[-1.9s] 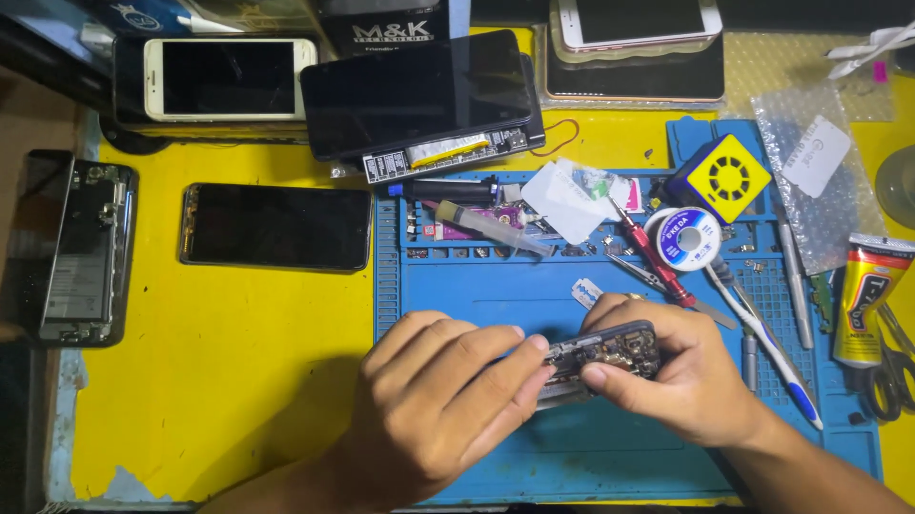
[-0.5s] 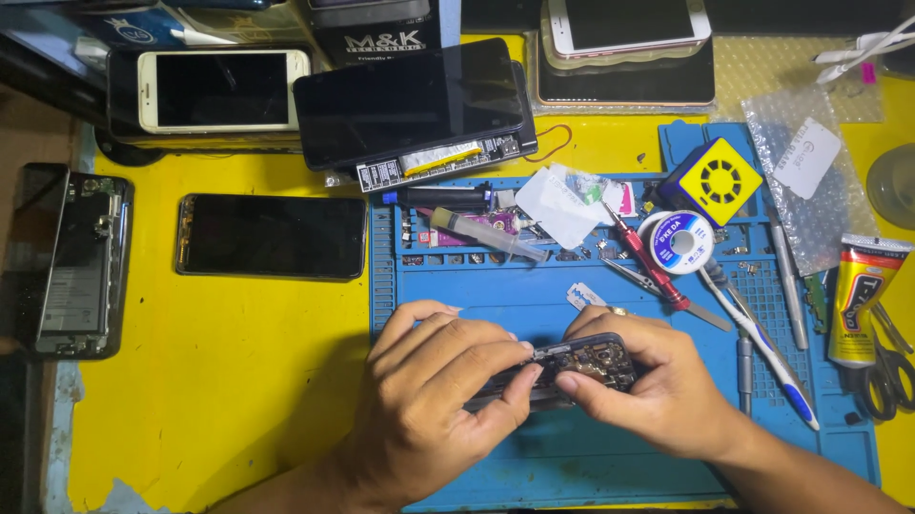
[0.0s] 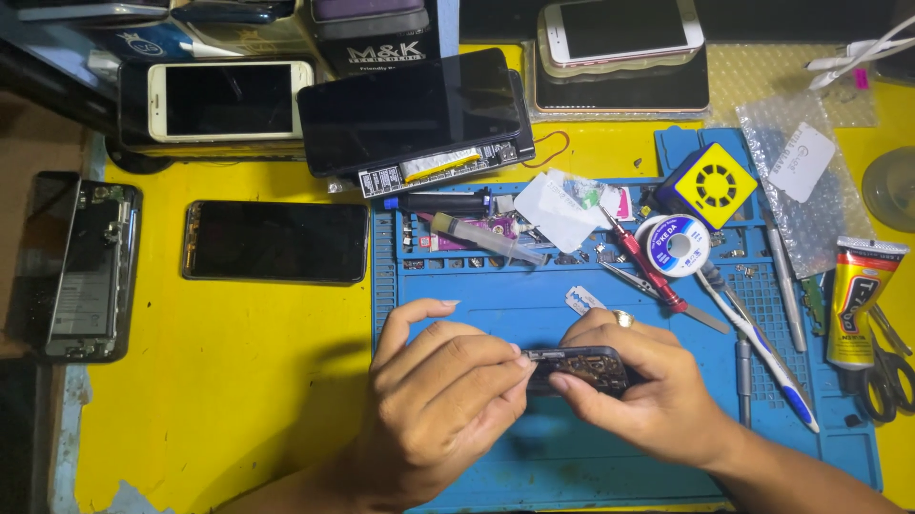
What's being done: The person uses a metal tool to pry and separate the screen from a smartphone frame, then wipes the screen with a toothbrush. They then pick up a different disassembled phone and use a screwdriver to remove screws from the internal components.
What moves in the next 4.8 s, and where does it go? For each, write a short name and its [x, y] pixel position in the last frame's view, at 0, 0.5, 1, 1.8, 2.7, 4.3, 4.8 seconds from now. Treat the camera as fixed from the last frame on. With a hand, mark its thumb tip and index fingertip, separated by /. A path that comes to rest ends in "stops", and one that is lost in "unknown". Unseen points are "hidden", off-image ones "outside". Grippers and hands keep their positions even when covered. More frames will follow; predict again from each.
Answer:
disassembled phone frame with exposed circuit board: [540, 371] [544, 374] [544, 373] [543, 378] [550, 357] [533, 403] [511, 388]
left hand: [527, 361]/[524, 376] [533, 362]/[528, 377] [525, 356]/[518, 358] [516, 360]/[518, 366] [541, 382]/[523, 358] [516, 460]/[520, 372] [320, 292]/[309, 208]
right hand: [554, 381]/[558, 369] [558, 383]/[566, 372] [570, 375]/[576, 366] [566, 380]/[575, 370] [581, 364]/[585, 350] unknown

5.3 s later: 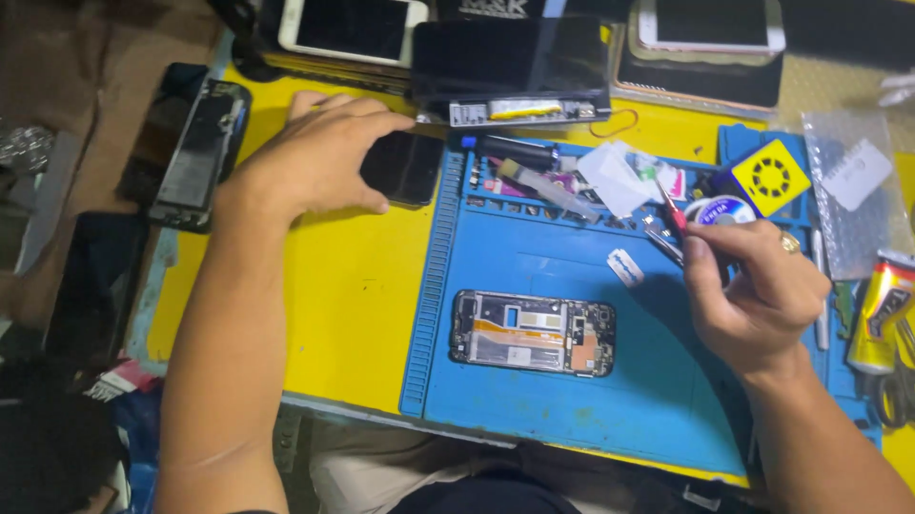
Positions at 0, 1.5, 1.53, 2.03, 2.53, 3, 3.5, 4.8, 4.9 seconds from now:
disassembled phone frame with exposed circuit board: [533, 334] [552, 344] [550, 344] [549, 345] [533, 349] [533, 349] [533, 349] [605, 313] [604, 317]
left hand: [387, 212]/[408, 122] [541, 387]/[574, 304] [541, 386]/[578, 300] [551, 391]/[579, 297] [566, 315]/[565, 288] [576, 275]/[554, 274] outside [617, 262]/[613, 243] [616, 268]/[608, 258]
right hand: [698, 236]/[697, 233] [706, 218]/[709, 219] [707, 217]/[712, 218] [716, 218]/[716, 222] [714, 220]/[711, 212] [702, 219]/[701, 220] [694, 229]/[694, 225] [642, 276]/[634, 278] [637, 274]/[630, 280]

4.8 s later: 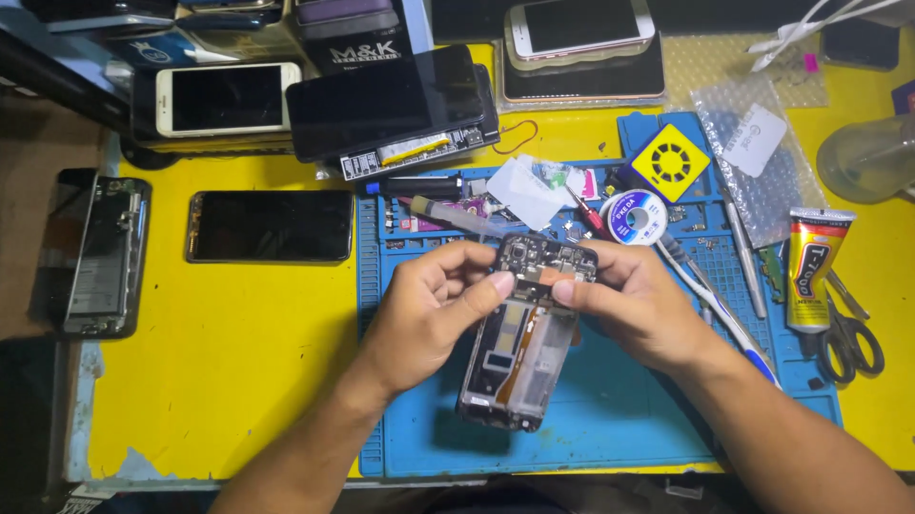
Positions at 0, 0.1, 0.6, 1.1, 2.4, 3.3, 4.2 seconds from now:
disassembled phone frame with exposed circuit board: [526, 333] [527, 336] [525, 331] [547, 324] [547, 311] [508, 305] [470, 384]
left hand: [516, 286]/[515, 263] [519, 290]/[515, 278] [509, 279]/[517, 290] [482, 279]/[513, 279] [492, 287]/[486, 275] [485, 286]/[485, 256] [483, 374]/[484, 356]
right hand: [550, 290]/[547, 291] [544, 289]/[542, 295] [540, 275]/[535, 288] [576, 271]/[552, 265] [596, 288]/[581, 282] [557, 303]/[565, 286] [667, 297]/[671, 274]

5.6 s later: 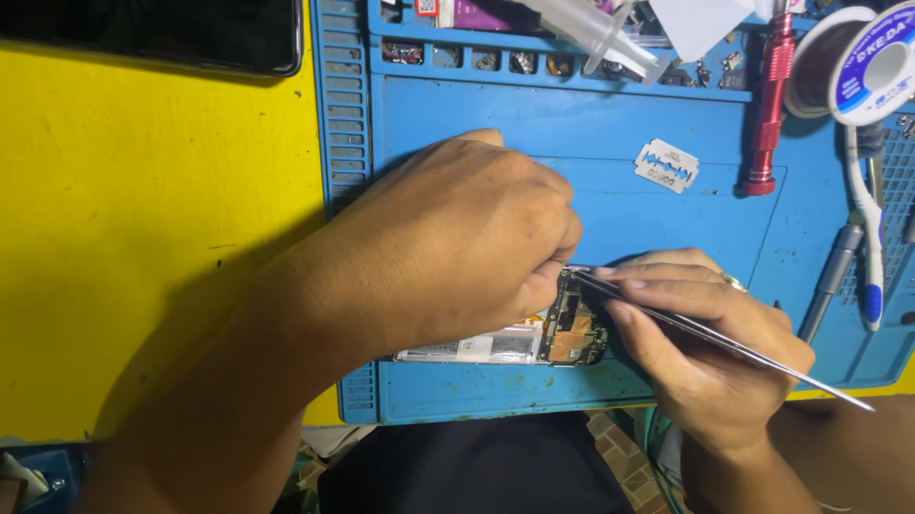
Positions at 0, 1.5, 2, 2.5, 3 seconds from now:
disassembled phone frame with exposed circuit board: [493, 331] [506, 324] [511, 324] stops
metal tweezers: [715, 338] [715, 337] [718, 340] [698, 370] [687, 370]
left hand: [548, 256]/[508, 282] [547, 252]/[496, 296] [520, 260]/[495, 303] [548, 265]/[503, 293] [552, 260]/[512, 287]
right hand: [606, 305]/[629, 287] [607, 302]/[623, 292] [606, 304]/[625, 297] [600, 325]/[615, 314] [598, 328]/[605, 315]

